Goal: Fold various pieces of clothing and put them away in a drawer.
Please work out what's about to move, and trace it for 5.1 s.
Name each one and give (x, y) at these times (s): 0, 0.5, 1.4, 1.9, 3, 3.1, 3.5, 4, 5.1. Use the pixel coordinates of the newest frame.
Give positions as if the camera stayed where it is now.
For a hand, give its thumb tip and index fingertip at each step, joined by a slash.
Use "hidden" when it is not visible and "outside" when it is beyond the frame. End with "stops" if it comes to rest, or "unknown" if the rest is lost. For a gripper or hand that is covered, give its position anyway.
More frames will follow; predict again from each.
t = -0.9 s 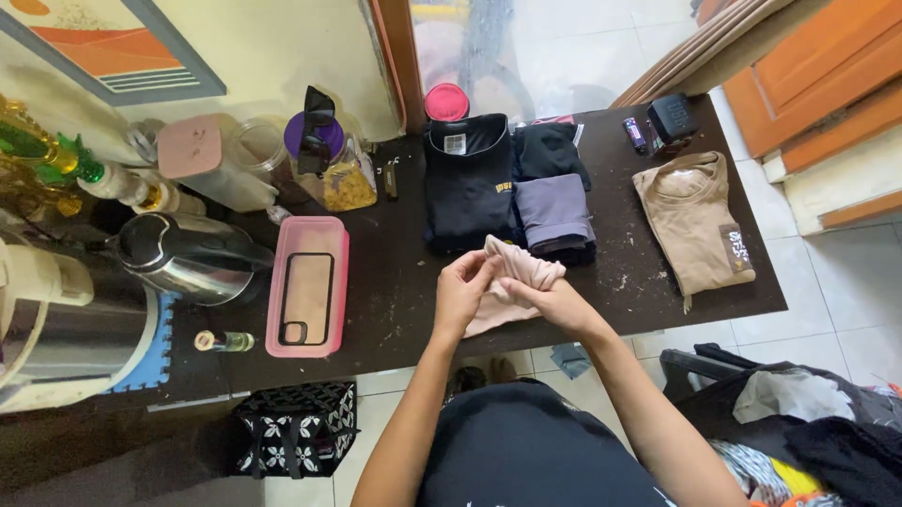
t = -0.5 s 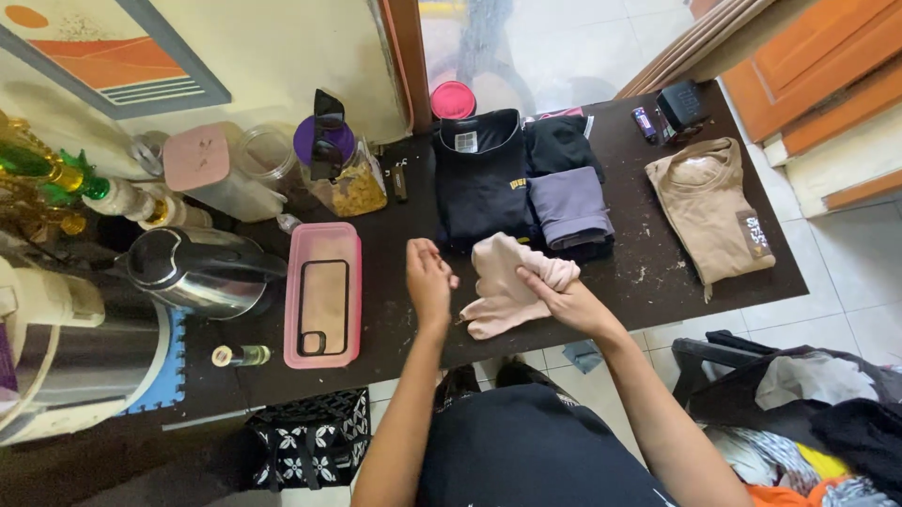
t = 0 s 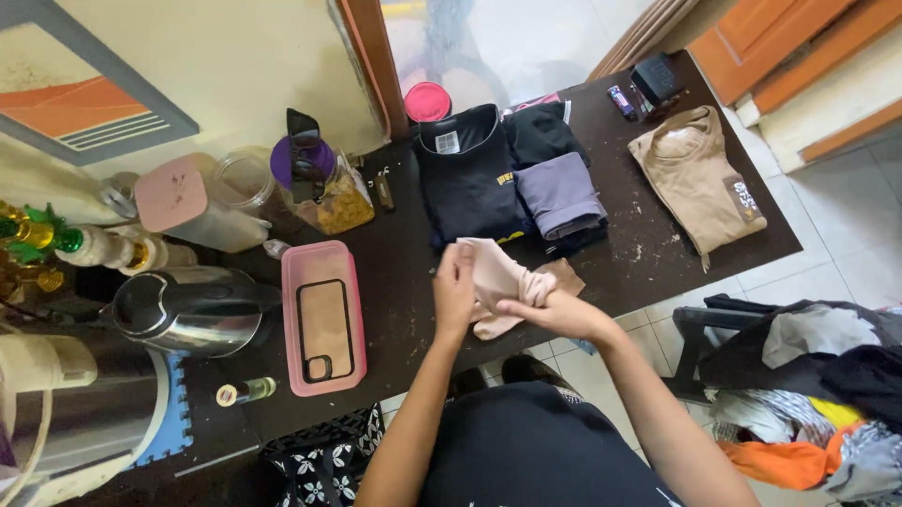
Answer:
pale pink sock: (505, 277) (500, 277) (519, 300) (519, 298) (521, 292) (522, 289) (526, 289) (515, 290) (506, 267)
pale pink sock: (499, 323) (499, 323) (516, 305) (523, 298) (523, 294) (523, 291) (527, 289) (516, 292) (508, 270)
left hand: (470, 245)/(475, 263) (415, 252)/(423, 258) (473, 324)/(456, 316) (489, 321)/(486, 334) (503, 305)/(497, 301) (505, 302)/(505, 298) (509, 312)/(496, 302) (510, 292)/(495, 285) (481, 250)/(502, 247)
right hand: (498, 309)/(490, 282) (573, 243)/(565, 267) (564, 274)/(582, 260) (512, 344)/(499, 315) (524, 336)/(516, 307) (525, 325)/(520, 308) (530, 293)/(540, 278) (526, 292)/(522, 289) (531, 262)/(526, 268)

